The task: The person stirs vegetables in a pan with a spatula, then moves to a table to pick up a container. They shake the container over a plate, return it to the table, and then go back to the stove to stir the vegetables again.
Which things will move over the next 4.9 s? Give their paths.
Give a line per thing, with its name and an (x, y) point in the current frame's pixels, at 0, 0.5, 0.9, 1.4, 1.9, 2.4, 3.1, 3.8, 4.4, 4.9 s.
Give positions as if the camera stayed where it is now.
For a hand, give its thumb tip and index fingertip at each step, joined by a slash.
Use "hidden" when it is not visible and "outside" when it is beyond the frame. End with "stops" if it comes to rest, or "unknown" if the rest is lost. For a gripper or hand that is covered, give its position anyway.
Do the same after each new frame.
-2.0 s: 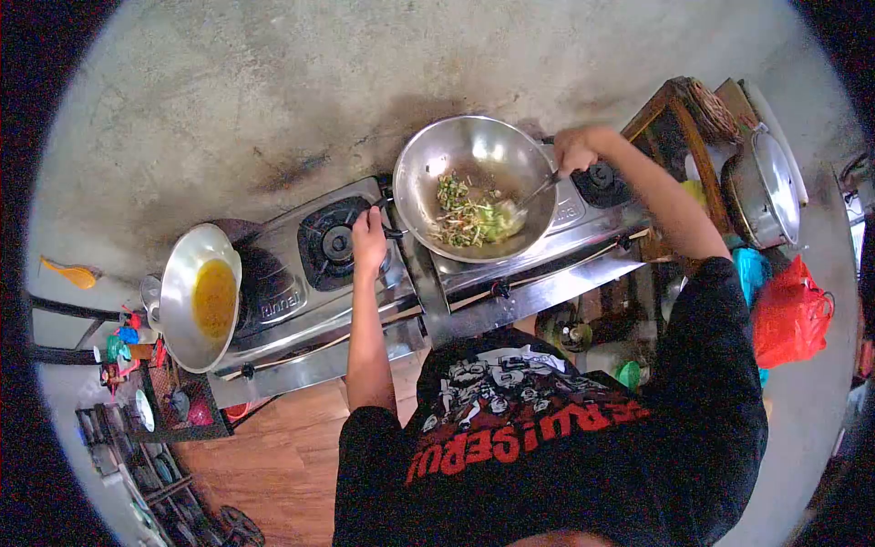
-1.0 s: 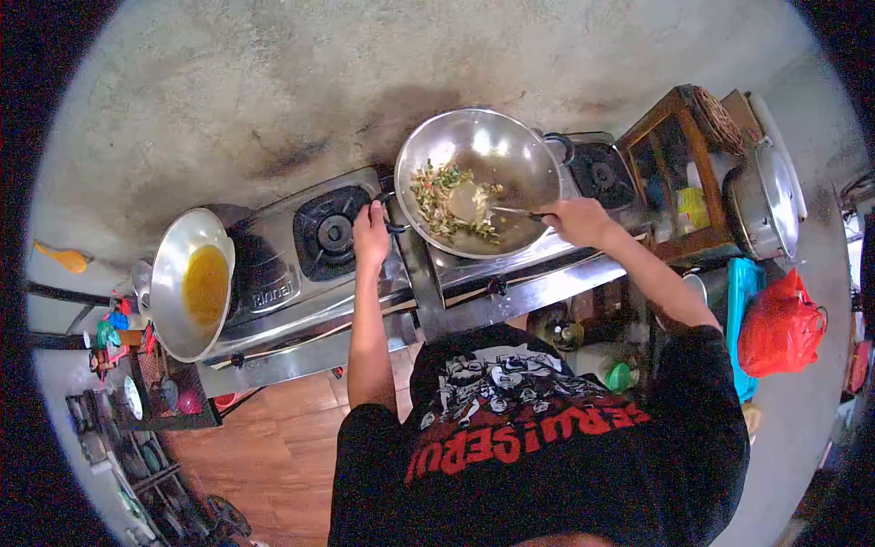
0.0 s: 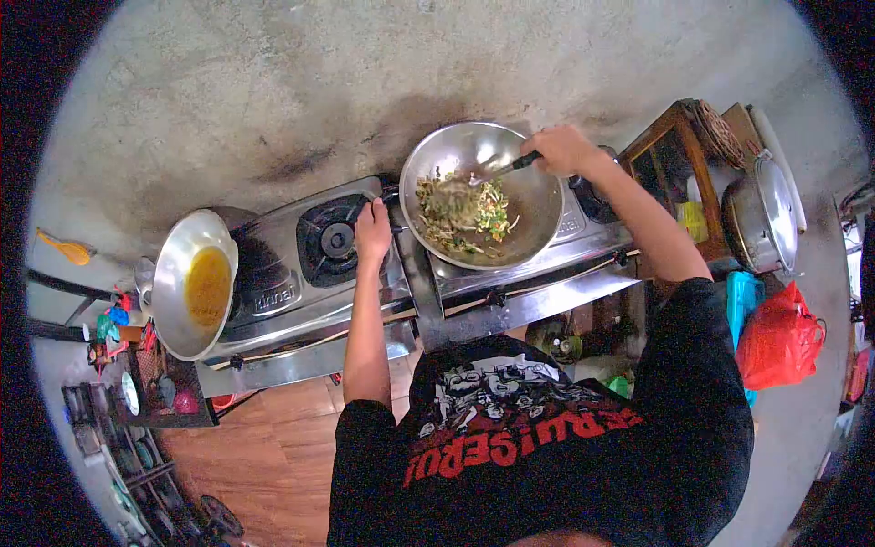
metal spatula with black handle: (489, 178) (483, 143) (526, 143) (526, 182) (506, 179) (501, 199) (481, 171) (506, 206) (494, 140) (471, 176)
right hand: (543, 160)/(532, 154) (534, 148)/(527, 139) (563, 142)/(559, 135) (572, 170)/(569, 164) (557, 201)/(549, 192) (554, 228)/(542, 206) (523, 203)/(512, 176) (548, 226)/(534, 202) (527, 168)/(526, 153) (522, 194)/(512, 172)

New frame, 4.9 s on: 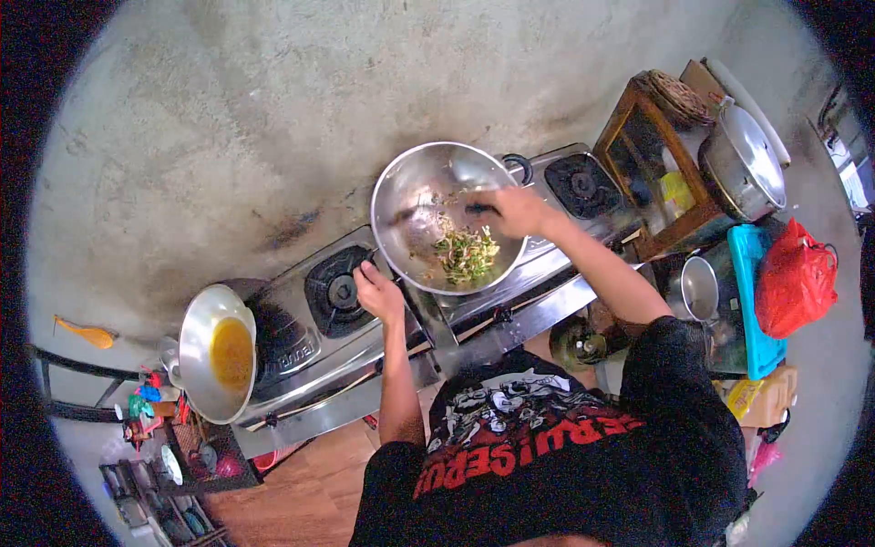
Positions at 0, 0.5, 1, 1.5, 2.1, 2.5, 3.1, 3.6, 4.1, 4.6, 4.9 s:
metal spatula with black handle: (444, 208) (462, 192) (447, 198) (476, 209) (489, 193) (505, 193) (473, 221) (498, 256) (494, 254) (464, 237) (512, 245)
left hand: (365, 263)/(368, 268) (369, 265)/(372, 271) (367, 269)/(373, 276) (368, 271)/(370, 276) (360, 253)/(369, 263) (359, 238)/(365, 246) (361, 236)/(365, 245) (366, 233)/(368, 245) stops
right hand: (495, 212)/(481, 194) (505, 201)/(500, 192) (495, 205)/(484, 194) (523, 198)/(506, 194) (530, 178)/(525, 173) (524, 165)/(527, 157) (527, 222)/(518, 209) (557, 254)/(535, 242) (542, 253)/(527, 243) (514, 244)/(503, 234) (553, 231)/(538, 223)

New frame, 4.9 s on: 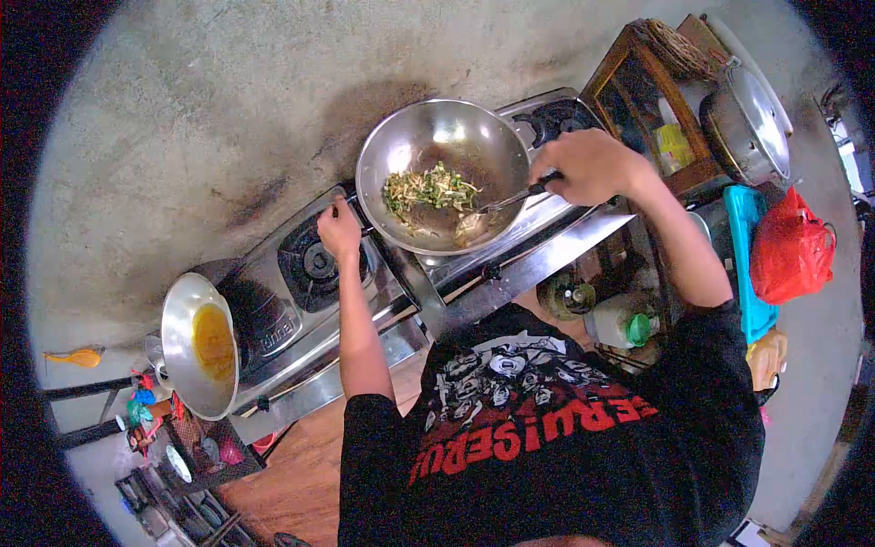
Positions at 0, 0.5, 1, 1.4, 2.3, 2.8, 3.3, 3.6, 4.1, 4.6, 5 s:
metal spatula with black handle: (503, 204) (484, 178) (438, 187) (462, 169) (490, 192) (483, 186) (501, 177) (508, 178) (488, 168) (426, 139) (413, 146)
right hand: (550, 189)/(532, 178) (538, 176)/(520, 167) (495, 195)/(483, 182) (510, 176)/(506, 169) (529, 186)/(525, 183) (529, 189)/(522, 183) (545, 183)/(532, 170) (549, 170)/(546, 167) (532, 183)/(523, 171) (487, 118)/(484, 113) (468, 109)/(469, 105)

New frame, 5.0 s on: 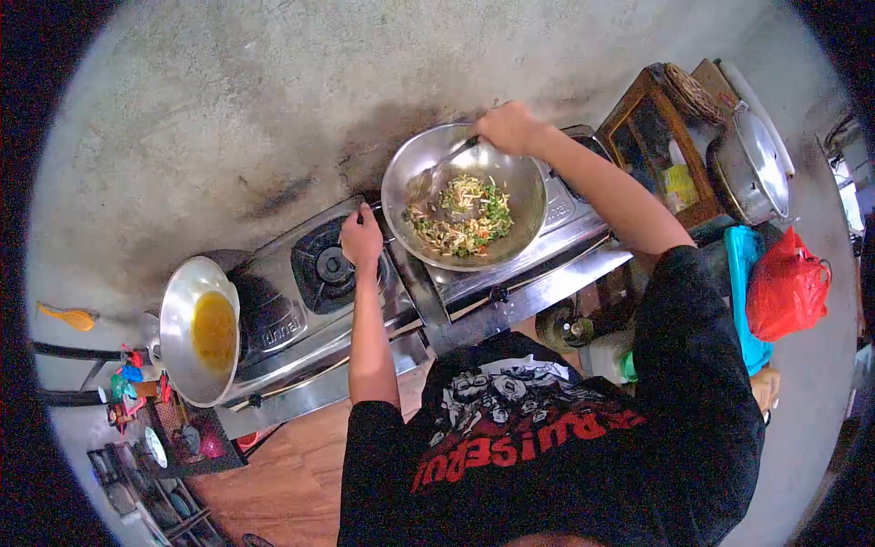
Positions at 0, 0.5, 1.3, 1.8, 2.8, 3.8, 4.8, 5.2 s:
metal spatula with black handle: (440, 164) (454, 166) (452, 167) (497, 218) (516, 184) (457, 153) (497, 192) (488, 184)
right hand: (496, 135)/(497, 132) (497, 146)/(487, 147) (490, 157)/(478, 154) (545, 199)/(541, 195) (557, 169)/(543, 162) (497, 139)/(492, 133) (531, 173)/(534, 173) (531, 183)/(516, 171)

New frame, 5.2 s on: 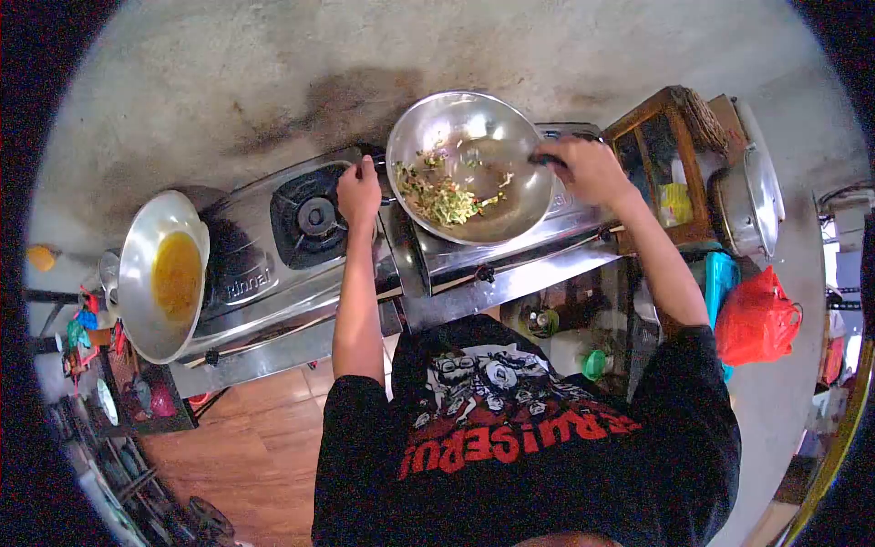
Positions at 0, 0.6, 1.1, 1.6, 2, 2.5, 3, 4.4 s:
metal spatula with black handle: (509, 159) (494, 150) (486, 164) (531, 198) (521, 188) (523, 210) (543, 192) (485, 192)
right hand: (554, 168)/(540, 153) (536, 165)/(523, 147) (528, 177)/(515, 160) (575, 197)/(561, 183) (568, 200)/(557, 184) (576, 214)/(560, 199) (592, 198)/(574, 185) (528, 217)/(517, 206)

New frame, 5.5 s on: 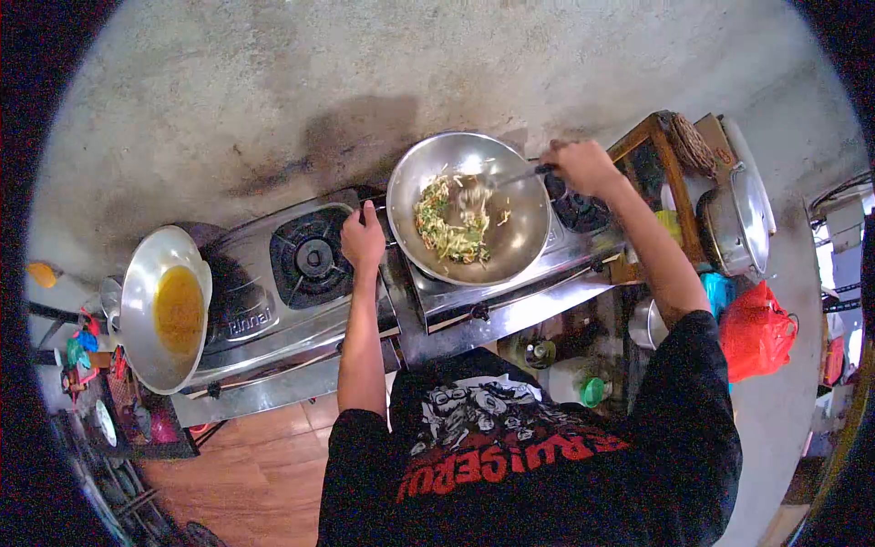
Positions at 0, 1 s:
right hand: (559, 170)/(545, 163) (540, 163)/(523, 159)

